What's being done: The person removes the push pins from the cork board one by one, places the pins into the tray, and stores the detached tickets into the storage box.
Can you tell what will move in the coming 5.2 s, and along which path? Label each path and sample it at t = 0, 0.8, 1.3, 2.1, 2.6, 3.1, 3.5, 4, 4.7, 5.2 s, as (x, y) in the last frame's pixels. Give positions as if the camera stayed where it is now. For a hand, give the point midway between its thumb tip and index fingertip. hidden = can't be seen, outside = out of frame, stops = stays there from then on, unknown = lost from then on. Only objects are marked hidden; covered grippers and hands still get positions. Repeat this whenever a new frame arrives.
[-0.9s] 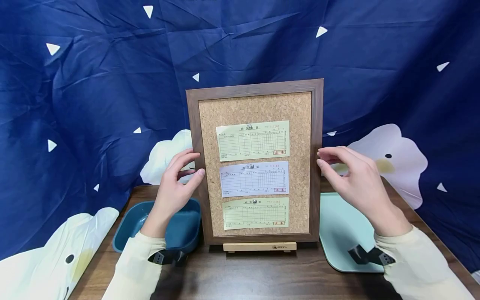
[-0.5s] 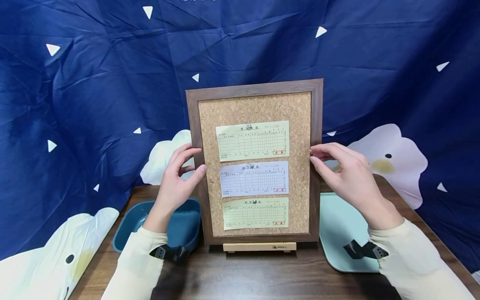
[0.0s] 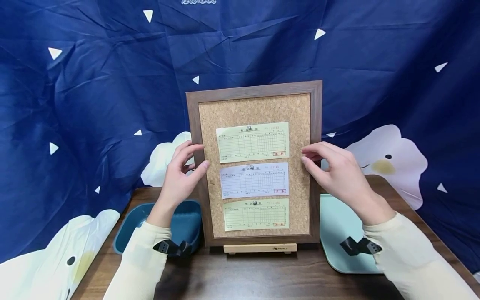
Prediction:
left hand: (211, 155) (216, 149) (218, 144) (221, 140) (224, 137) (225, 136) (226, 135) (226, 138) (226, 142) (226, 142)
right hand: (308, 155) (294, 149) (289, 144) (274, 140) (266, 134) (260, 130) stops

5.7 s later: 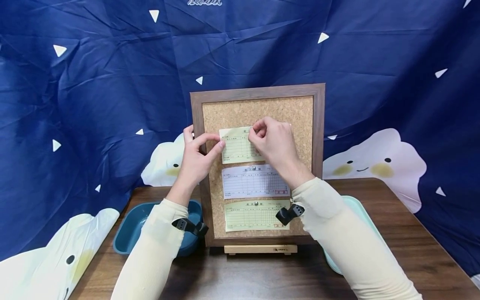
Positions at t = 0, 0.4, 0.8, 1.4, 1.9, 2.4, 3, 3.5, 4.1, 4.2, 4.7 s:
pale green paper ticket: (254, 144) (254, 143) (255, 144) (254, 144) (254, 144) (255, 143) (255, 146) (252, 146) (247, 145) (246, 145) (242, 144)
small push pin: (252, 129) (251, 129) (252, 129) (252, 130) (252, 130) (253, 131) (255, 132) (258, 132) (264, 135) (265, 135) (270, 135)
left hand: (229, 142) (229, 142) (229, 141) (229, 141) (229, 141) (229, 141) (228, 141) (225, 140) (221, 140) (220, 140) (216, 140)
right hand: (259, 130) (259, 131) (259, 131) (259, 132) (259, 132) (261, 133) (263, 135) (266, 135) (271, 136) (272, 136) (277, 136)

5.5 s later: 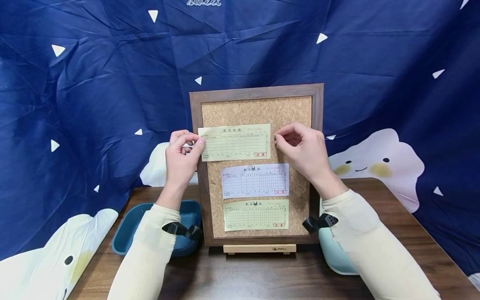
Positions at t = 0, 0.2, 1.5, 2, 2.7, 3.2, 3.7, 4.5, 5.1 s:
pale green paper ticket: (235, 142) (234, 143) (222, 142) (216, 145) (208, 146) (202, 146) (197, 147) (186, 151) (183, 155)
small push pin: (275, 137) (276, 137) (289, 137) (295, 137) (306, 138) (313, 140) (319, 141) (330, 144) (332, 146)
left hand: (208, 140) (206, 141) (195, 141) (189, 142) (182, 144) (176, 145) (170, 146) (160, 151) (156, 155)
right hand: (284, 136) (286, 136) (298, 136) (303, 138) (312, 139) (321, 141) (327, 142) (338, 145) (340, 147)

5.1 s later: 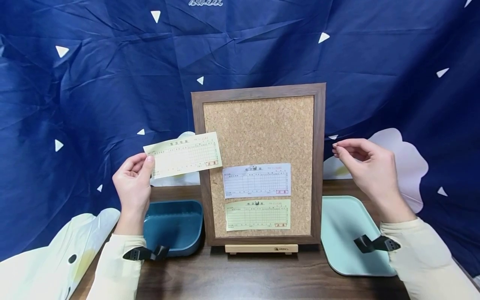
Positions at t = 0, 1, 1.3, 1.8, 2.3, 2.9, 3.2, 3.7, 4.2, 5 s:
pale green paper ticket: (185, 155) (179, 164) (178, 167) (176, 171) (172, 174) (171, 180) (170, 180) (170, 184) (167, 188) (165, 193)
small push pin: (335, 146) (344, 153) (344, 155) (346, 160) (345, 163) (347, 167) (348, 169) (349, 174) (351, 178) (354, 188)
left hand: (158, 155) (153, 163) (152, 165) (152, 168) (148, 172) (146, 176) (145, 178) (145, 180) (143, 185) (141, 190)
right hand: (342, 146) (352, 153) (352, 157) (354, 160) (355, 164) (355, 166) (357, 170) (357, 173) (357, 179) (360, 188)

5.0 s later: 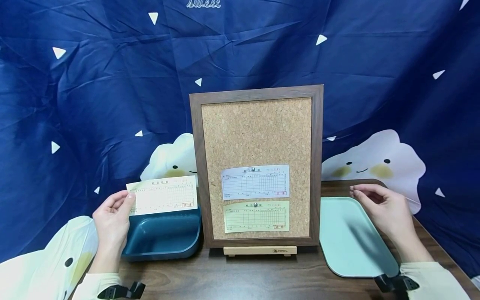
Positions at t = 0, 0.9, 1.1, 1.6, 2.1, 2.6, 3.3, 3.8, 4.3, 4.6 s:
pale green paper ticket: (163, 195) (162, 202) (161, 202) (157, 207) (158, 213) (160, 217) (162, 221) (163, 223) (163, 227) (162, 228)
small push pin: (352, 189) (348, 199) (348, 201) (347, 206) (348, 211) (346, 215) (346, 219) (347, 222) (346, 224) (346, 226)
left hand: (139, 192) (139, 197) (138, 198) (134, 203) (134, 209) (137, 212) (138, 215) (141, 217) stops
right hand: (358, 189) (356, 200) (355, 201) (355, 207) (354, 212) (353, 216) (353, 221) (353, 223) stops

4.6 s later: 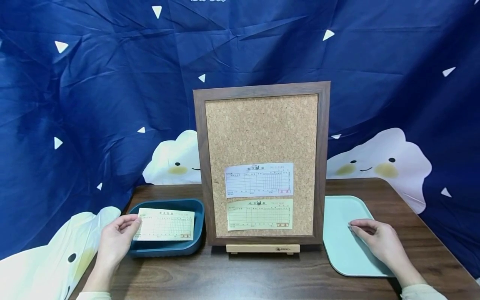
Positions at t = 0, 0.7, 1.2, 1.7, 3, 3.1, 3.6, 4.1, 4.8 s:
pale green paper ticket: (165, 225) (172, 233) stops
left hand: (145, 218) (149, 217) (146, 213) (144, 211) (161, 208) (162, 207) (170, 202) (176, 200) (188, 194)
right hand: (356, 226) (358, 223) (361, 218) (363, 211) (366, 205) (366, 205) (364, 203) (362, 200) (356, 195)

